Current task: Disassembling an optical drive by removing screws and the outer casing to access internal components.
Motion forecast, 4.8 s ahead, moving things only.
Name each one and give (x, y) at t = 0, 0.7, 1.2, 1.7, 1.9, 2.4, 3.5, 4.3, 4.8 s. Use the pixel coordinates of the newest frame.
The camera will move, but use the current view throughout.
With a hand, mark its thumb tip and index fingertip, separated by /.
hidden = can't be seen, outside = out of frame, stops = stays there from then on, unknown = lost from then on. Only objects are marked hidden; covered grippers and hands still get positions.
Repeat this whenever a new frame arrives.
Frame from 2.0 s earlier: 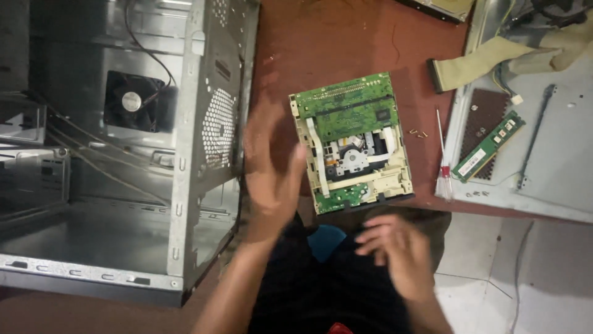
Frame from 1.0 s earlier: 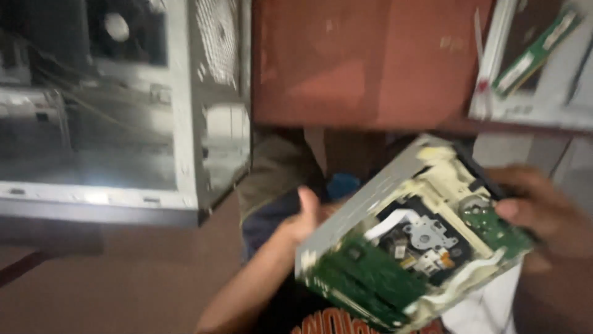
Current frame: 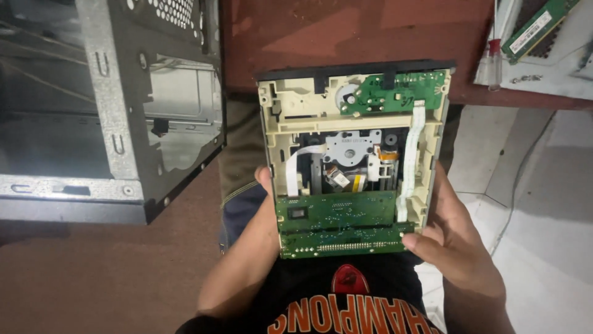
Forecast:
opened optical drive: (352, 160) (378, 140) (383, 18) outside stops
green drive circuit board: (345, 224) (372, 203) (394, 79) (393, 53) (390, 52) (381, 47) (411, 29) (405, 33) (411, 67)
left hand: (292, 205)/(340, 185) (308, 144)/(319, 90) (383, 139)/(399, 40) (386, 108)/(393, 25) (388, 105)/(390, 24) (394, 100)/(387, 24) (428, 93)/(418, 2) (400, 109)/(438, 27) (425, 127)/(446, 61)
right hand: (404, 239)/(424, 158) (421, 206)/(433, 132) (422, 94)/(442, 17) (437, 62)/(434, 6) (426, 67)/(439, 11) (422, 63)/(420, 16) (456, 58)/(479, 15) (433, 43)/(432, 58) (451, 20)/(445, 23)

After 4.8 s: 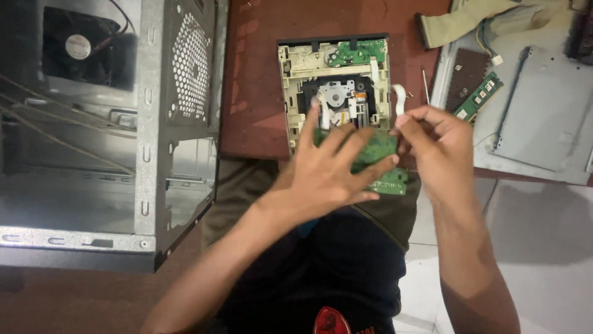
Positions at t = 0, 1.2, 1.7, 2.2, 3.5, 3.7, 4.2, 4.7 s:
green drive circuit board: (366, 162) (339, 146) (328, 149) (335, 151) (397, 189) (395, 213) (391, 223) (394, 228)
left hand: (384, 198)/(393, 154) (368, 178)/(373, 147) (362, 172)/(366, 146) (354, 165)/(367, 147) (363, 187)/(368, 131) (363, 210)/(357, 137) (372, 236)/(345, 179) (371, 243)/(351, 171)
right hand: (396, 123)/(392, 125) (345, 84)/(347, 96) (309, 121)/(325, 141) (308, 111)/(318, 130) (441, 165)/(444, 170) (447, 197)/(443, 182) (438, 216)/(442, 192) (452, 217)/(445, 210)

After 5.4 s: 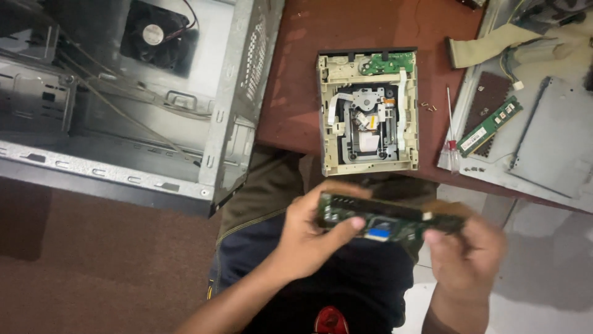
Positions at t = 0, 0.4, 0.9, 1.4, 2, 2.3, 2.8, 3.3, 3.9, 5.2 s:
green drive circuit board: (387, 220) (355, 231) (588, 176) (574, 158) (557, 149) (557, 149) (557, 149) (557, 149) (557, 149) hidden
screwdriver with clear and red handle: (451, 141) (451, 141) (451, 141) (451, 141) (451, 141) (451, 141) (448, 145) (501, 155) (493, 174) (413, 99)
left hand: (362, 220)/(360, 197) (334, 218)/(330, 225) (322, 198)/(333, 189) (318, 195)/(327, 190) (338, 180)/(342, 171) (366, 155)/(370, 136) (376, 175)/(375, 163) (378, 169)/(361, 165) (375, 174)/(369, 152) (352, 92)/(357, 84)
right hand: (430, 230)/(431, 215) (376, 238)/(378, 242) outside (588, 186)/(581, 196) (547, 194)/(555, 192) (442, 169)/(459, 154) (447, 158)/(453, 145) (501, 170)/(513, 159) (508, 184)/(510, 184) (429, 97)/(435, 90)

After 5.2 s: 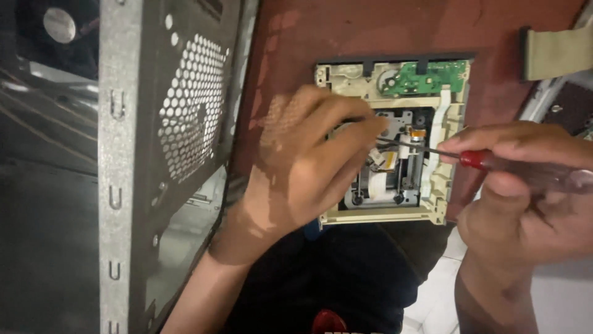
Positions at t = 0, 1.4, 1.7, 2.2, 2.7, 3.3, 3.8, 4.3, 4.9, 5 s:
screwdriver with clear and red handle: (473, 159) hidden (407, 155) hidden hidden hidden (400, 127) (398, 139) (331, 208) (319, 212)
left hand: (373, 134)/(382, 124) (383, 155)/(367, 161) (387, 175)/(365, 165) (371, 173)/(361, 164) (379, 158)/(369, 161) (375, 179)/(358, 171) (382, 174)/(377, 162) (376, 161)/(385, 152) (363, 196)/(357, 200) (358, 197)/(357, 196)
right hand: (505, 172)/(514, 146) (444, 177)/(417, 181) (396, 166)/(473, 172) (412, 152)/(422, 183) (444, 172)/(427, 182) (447, 185)/(437, 185) (439, 183)/(452, 163) (421, 147)/(412, 132) (389, 142)/(378, 139) (386, 145)/(379, 141)

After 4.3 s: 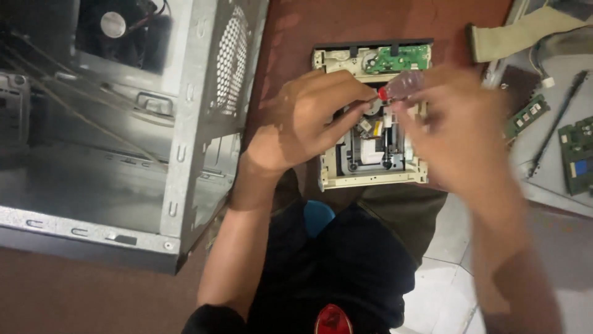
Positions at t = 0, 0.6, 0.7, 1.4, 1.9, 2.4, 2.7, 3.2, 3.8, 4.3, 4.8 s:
screwdriver with clear and red handle: (384, 94) (336, 126) (327, 131) (324, 151) (326, 153) (331, 151) (350, 121) (358, 123) (357, 125) (351, 126) (367, 83)
left hand: (367, 104)/(374, 99) (360, 116)/(356, 123) (356, 119)/(355, 122) (352, 136)/(354, 135) (348, 139)/(352, 141) (349, 140)/(354, 138) (359, 117)/(354, 128) (369, 119)/(364, 127) (367, 121)/(364, 125) (362, 122)/(363, 125) (370, 92)/(375, 77)
right hand: (402, 104)/(394, 92) (377, 110)/(368, 106) (375, 111)/(369, 106) (493, 128)/(492, 126) (499, 130)/(492, 132) (492, 131)/(486, 133) (504, 131)/(496, 128) (496, 137)/(489, 139) (506, 127)/(499, 137) (495, 132)/(495, 128) (491, 132)/(498, 130)

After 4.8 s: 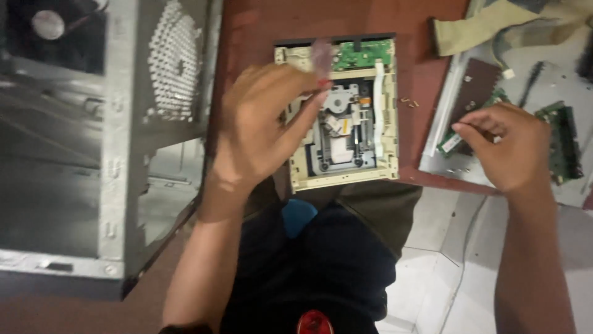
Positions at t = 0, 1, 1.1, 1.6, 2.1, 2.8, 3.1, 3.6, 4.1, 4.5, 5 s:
screwdriver with clear and red handle: (323, 83) (353, 64) (351, 65) (356, 68) (357, 67) (357, 78) (358, 75) (348, 76) (364, 71) (363, 53) (334, 106)
left hand: (327, 93)/(331, 77) (337, 77)/(340, 78) (336, 78)/(340, 78) (338, 80)/(344, 79) (341, 80)/(339, 87) (350, 84)/(348, 86) (354, 85)/(334, 90) (349, 82)/(333, 82) (354, 88)/(344, 87) (366, 88)/(361, 87) (365, 119)/(359, 111)
right hand: (456, 125)/(463, 122) (433, 75)/(473, 20) (392, 64)/outside (363, 69)/(374, 52) (354, 73)/(376, 62) (428, 87)/(402, 100) (379, 89)/(396, 70) (343, 68)/(405, 50) (420, 71)/(413, 59) (356, 118)/(370, 103) (438, 130)/(441, 121)

